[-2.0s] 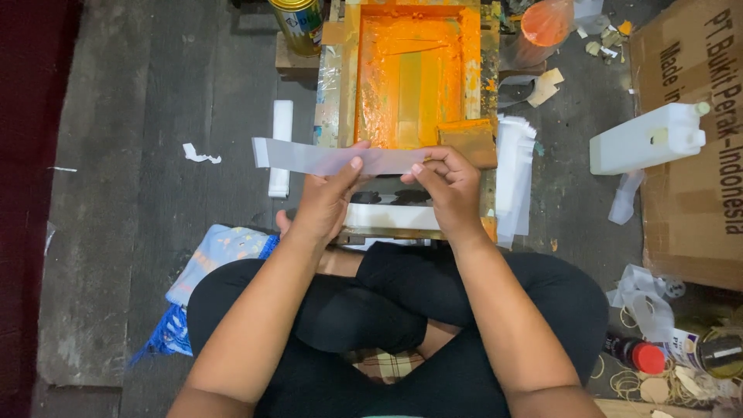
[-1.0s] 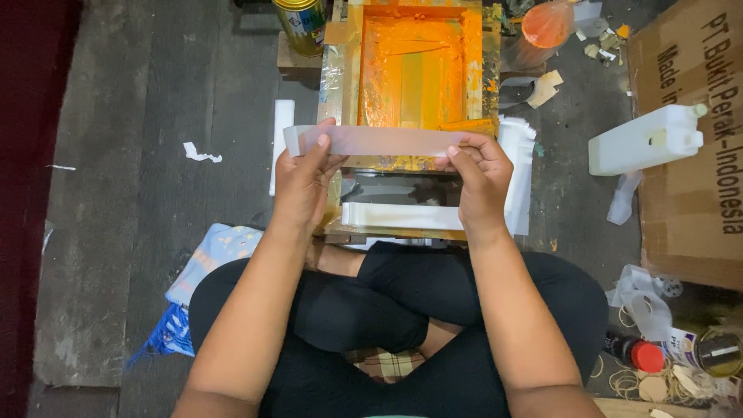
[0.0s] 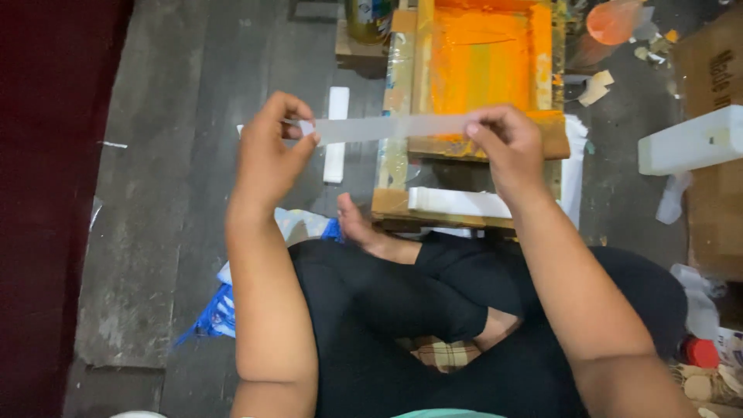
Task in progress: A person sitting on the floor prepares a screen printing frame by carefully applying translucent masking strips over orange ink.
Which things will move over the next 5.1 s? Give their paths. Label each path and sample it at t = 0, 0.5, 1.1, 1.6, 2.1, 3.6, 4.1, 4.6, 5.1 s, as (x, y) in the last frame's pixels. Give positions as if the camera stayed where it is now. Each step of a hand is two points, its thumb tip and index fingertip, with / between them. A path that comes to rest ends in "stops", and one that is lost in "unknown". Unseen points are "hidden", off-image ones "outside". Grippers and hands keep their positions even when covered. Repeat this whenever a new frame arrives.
translucent plastic strip: (392, 128) (314, 94) (321, 122) (320, 120) (318, 134) stops
left hand: (312, 138)/(311, 117) (302, 154)/(310, 147) (318, 167)/(317, 167) (320, 170)/(316, 168) (319, 167)/(314, 163) (406, 225)/(409, 188) (406, 222)/(408, 193) stops
right hand: (466, 127)/(469, 118) (347, 36)/(356, 34) (350, 89)/(340, 80) (351, 95)/(337, 78) (334, 92)/(322, 75) (480, 224)/(471, 188) (477, 220)/(469, 195) stops

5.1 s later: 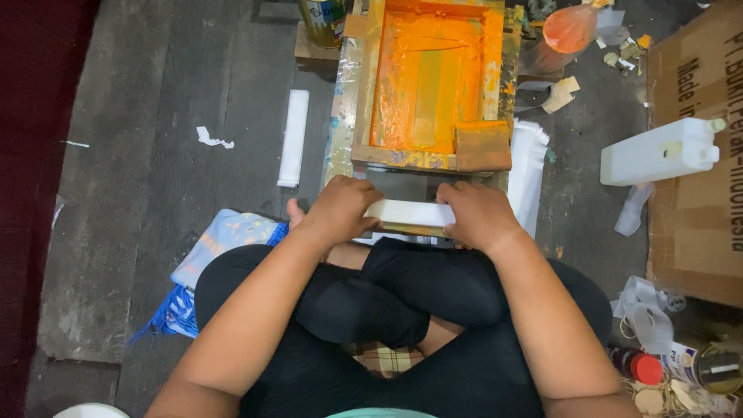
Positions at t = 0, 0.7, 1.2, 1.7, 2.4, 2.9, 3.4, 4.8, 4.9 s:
translucent plastic strip: (410, 212) (412, 212) (416, 211) (419, 209) (427, 170) (429, 143) (425, 148) (467, 158) (463, 155)
left hand: (376, 223)/(379, 200) (379, 222)/(380, 199) (382, 224)/(381, 199) (385, 222)/(384, 194) (385, 184)/(382, 159) (363, 140)/(366, 131) (361, 138)/(365, 130) (390, 158)/(393, 149) (386, 154)/(390, 146)
right hand: (448, 225)/(446, 202) (449, 227)/(448, 204) (452, 226)/(452, 203) (456, 225)/(456, 199) (462, 194)/(464, 161) (455, 158)/(490, 122) (472, 151)/(469, 122) (449, 156)/(439, 158) (453, 155)/(444, 156)

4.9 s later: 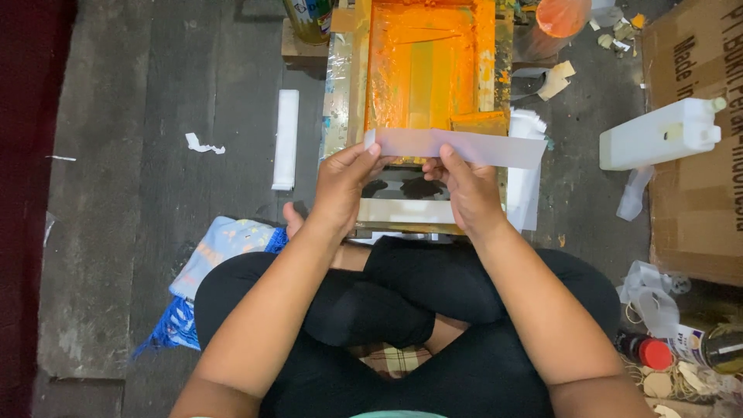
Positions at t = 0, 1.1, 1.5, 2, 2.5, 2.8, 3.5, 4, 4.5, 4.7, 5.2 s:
translucent plastic strip: (456, 146) (403, 129) (399, 136) (361, 155) (356, 155) (368, 145) (411, 124) (410, 129) (416, 128) (417, 125) (421, 131)
left hand: (377, 150)/(382, 141) (325, 123)/(331, 118) (349, 133)/(357, 111) (407, 168)/(411, 145) (409, 170)/(413, 161) (395, 157)/(400, 157) (338, 124)/(343, 119) (331, 127)/(332, 114) (342, 138)/(338, 109) (346, 137)/(336, 108) (347, 136)/(335, 114)
right hand: (447, 147)/(437, 148) (464, 134)/(463, 126) (458, 142)/(457, 133) (426, 166)/(426, 151) (415, 173)/(418, 158) (432, 165)/(435, 151) (475, 138)/(481, 127) (485, 137)/(481, 122) (499, 148)/(493, 113) (493, 139)/(505, 106) (484, 134)/(484, 122)

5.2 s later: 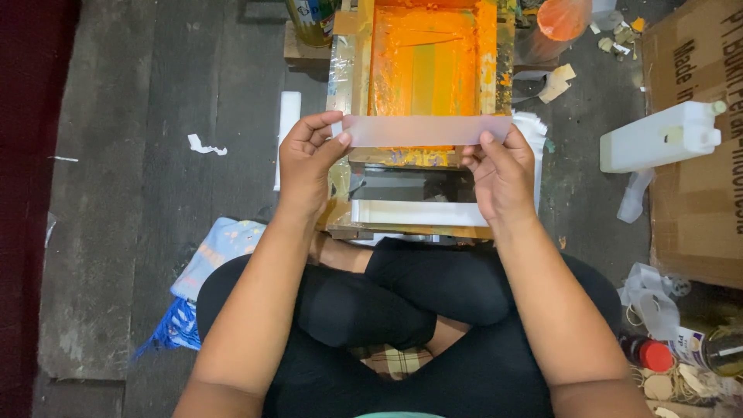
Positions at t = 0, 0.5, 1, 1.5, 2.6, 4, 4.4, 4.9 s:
translucent plastic strip: (423, 131) (428, 134) (463, 155) (464, 163) (413, 139) (394, 136) (386, 141) (357, 165)
left hand: (349, 136)/(337, 115) (354, 142)/(343, 120) (388, 160)/(380, 149) (404, 170)/(395, 156) (342, 136)/(335, 119) (330, 125)/(305, 97) (365, 143)/(355, 110) (412, 178)/(411, 147)
right hand: (486, 135)/(486, 123) (477, 141)/(465, 135) (440, 159)/(427, 154) (418, 166)/(413, 165) (453, 141)/(449, 143) (469, 141)/(468, 133) (456, 147)/(455, 138) (428, 167)/(428, 157)

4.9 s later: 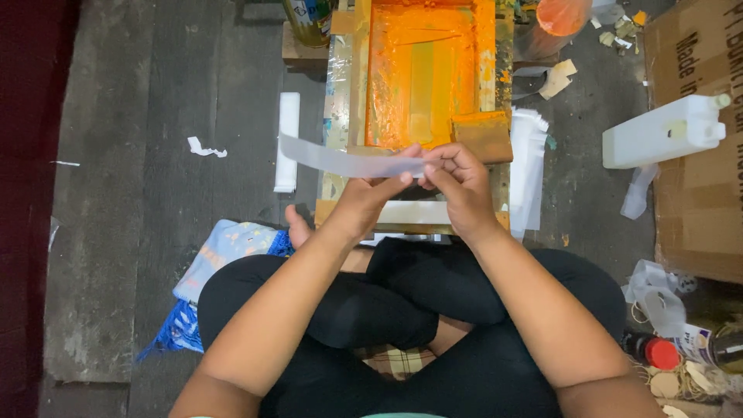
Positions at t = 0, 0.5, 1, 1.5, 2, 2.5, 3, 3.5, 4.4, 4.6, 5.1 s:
translucent plastic strip: (356, 165) (369, 158) (383, 142) (392, 139) (395, 143) (416, 140) (444, 135) (413, 169) (407, 158) (408, 132) (409, 116)
wooden screen printing frame with orange ink: (423, 79) (423, 79) (423, 79) (423, 79) (423, 79) (423, 79) (423, 79) (423, 79) (427, 42) (410, 43) (407, 45)
left hand: (411, 178)/(410, 146) (401, 166)/(397, 145) (368, 143)/(366, 126) (342, 129)/(332, 109) (344, 131)/(337, 115) (362, 143)/(356, 130) (407, 200)/(411, 174) (389, 206)/(401, 186) (388, 185)/(396, 166) (394, 170)/(386, 150) (421, 199)/(412, 168)
right hand: (428, 166)/(427, 156) (434, 163)/(435, 151) (453, 150)/(456, 138) (464, 146)/(467, 134) (442, 166)/(442, 153) (440, 155)/(439, 157) (462, 133)/(459, 135) (454, 168)/(456, 122) (490, 68)/(503, 20) (481, 60)/(496, 17) (474, 59)/(487, 17)

